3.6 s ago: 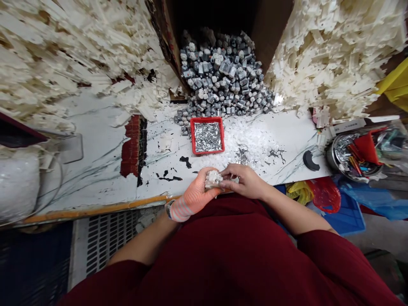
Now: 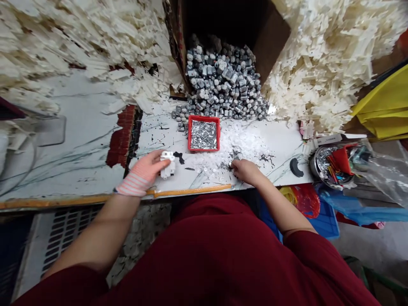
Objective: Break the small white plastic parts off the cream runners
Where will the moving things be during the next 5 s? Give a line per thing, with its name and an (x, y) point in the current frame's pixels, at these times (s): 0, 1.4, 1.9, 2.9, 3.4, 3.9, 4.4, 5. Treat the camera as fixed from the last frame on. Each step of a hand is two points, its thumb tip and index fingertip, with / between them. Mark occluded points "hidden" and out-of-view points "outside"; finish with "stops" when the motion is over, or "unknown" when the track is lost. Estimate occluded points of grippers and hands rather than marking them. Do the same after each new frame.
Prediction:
cream plastic housing: (168, 164) (215, 182) (214, 182) (203, 181) (200, 180) stops
left hand: (172, 158)/(170, 152) (216, 175)/(211, 174) (216, 176)/(211, 175) (207, 174)/(202, 173) stops
right hand: (237, 171)/(232, 169) (222, 169)/(221, 170) (221, 170)/(220, 171) (243, 164)/(239, 160) (235, 168)/(229, 167) (245, 165)/(242, 162) (238, 175)/(234, 176) (230, 168)/(226, 169)

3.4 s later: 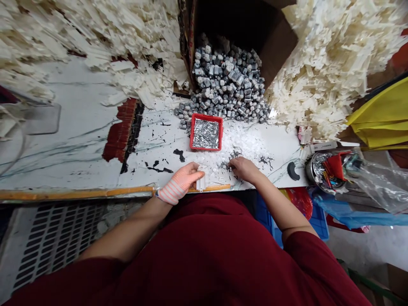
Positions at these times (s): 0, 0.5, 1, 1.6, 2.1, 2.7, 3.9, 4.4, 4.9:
cream plastic housing: (201, 179) (201, 180) (199, 181) (201, 183) (205, 183) (213, 179) (212, 181) (213, 184) (215, 184)
left hand: (207, 173)/(200, 171) (207, 173)/(201, 171) (205, 173)/(201, 170) (206, 173)/(201, 172) (211, 176)/(206, 173) (215, 173)/(210, 171) (214, 176)/(208, 174) (217, 178)/(212, 175) (220, 178)/(214, 175)
right hand: (235, 169)/(229, 168) (245, 166)/(242, 163) (238, 176)/(234, 176) (230, 169)/(226, 170) (230, 168)/(227, 167) (222, 167)/(220, 167) (220, 169)/(220, 170) (218, 175)/(218, 176) (241, 166)/(242, 165)

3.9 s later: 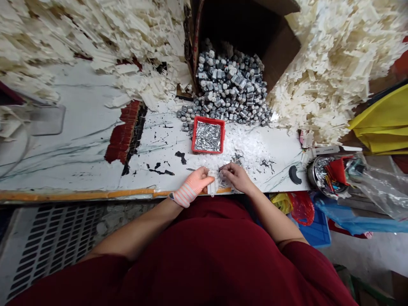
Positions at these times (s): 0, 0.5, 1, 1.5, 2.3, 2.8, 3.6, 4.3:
cream plastic housing: (213, 184) (214, 187) (216, 187) (217, 187) (221, 188) (223, 189) (222, 183) (213, 183)
left hand: (216, 179)/(210, 177) (219, 181)/(213, 178) (221, 181)/(216, 177) (221, 181)/(216, 177) (226, 182)/(221, 179) (229, 181)/(224, 179) (226, 177)/(227, 176) (216, 176)/(212, 172)
right hand: (222, 171)/(222, 173) (219, 178)/(220, 179) (242, 169)/(243, 168) (240, 171)/(241, 171) (226, 176)/(226, 176) (260, 158)/(259, 158) (226, 175)/(224, 176) (232, 110)/(228, 109)

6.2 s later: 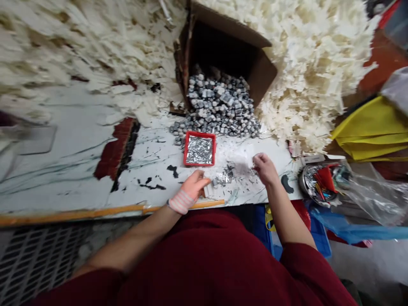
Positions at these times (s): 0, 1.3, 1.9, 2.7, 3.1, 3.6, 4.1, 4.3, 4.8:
cream plastic housing: hidden (203, 187) (202, 186) (197, 184) (197, 190) (191, 181) (195, 187) (185, 187) (175, 186)
right hand: (256, 154)/(257, 156) (209, 185)/(214, 189) (200, 193)/(210, 186) (198, 201)/(209, 192) (188, 201)/(201, 187) (190, 200)/(204, 189) (186, 200)/(193, 189) (178, 199)/(186, 191) (163, 207)/(175, 186)

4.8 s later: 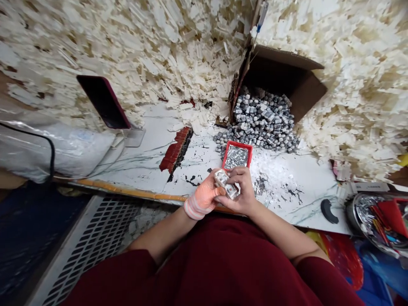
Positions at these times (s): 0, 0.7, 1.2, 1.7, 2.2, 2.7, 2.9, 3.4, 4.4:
cream plastic housing: hidden hidden hidden hidden hidden (209, 185) (230, 195) (241, 199) (231, 198)
bunch of cream plastic pieces: (199, 117) (199, 117) (207, 119) (197, 147) (201, 149) (197, 149) stops
left hand: (226, 190)/(224, 177) (194, 147)/(194, 140) (209, 128)/(199, 121) (182, 135)/(180, 134) (197, 149)/(188, 142) (213, 182)/(211, 178) (233, 192)/(231, 187) (245, 194)/(241, 193) (237, 194)/(234, 190)
right hand: (215, 199)/(226, 183) (241, 184)/(242, 180) (273, 192)/(274, 188) (277, 194)/(278, 190) (277, 194)/(277, 191) (258, 194)/(253, 193) (257, 192)/(253, 191) (248, 188)/(246, 188) (251, 195)/(249, 196)

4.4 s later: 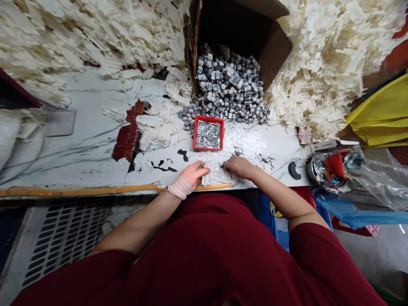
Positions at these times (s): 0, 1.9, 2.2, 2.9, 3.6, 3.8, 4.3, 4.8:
cream plastic housing: (207, 175) (205, 174) (209, 176) (217, 179) (212, 181) (215, 180) (217, 183) (218, 183)
right hand: (228, 169)/(227, 171) (239, 164)/(235, 161) (238, 163)/(235, 160) (221, 170)/(222, 172) (228, 163)/(229, 165) (223, 170)/(224, 172) (222, 175)/(222, 177) (243, 172)/(243, 172)

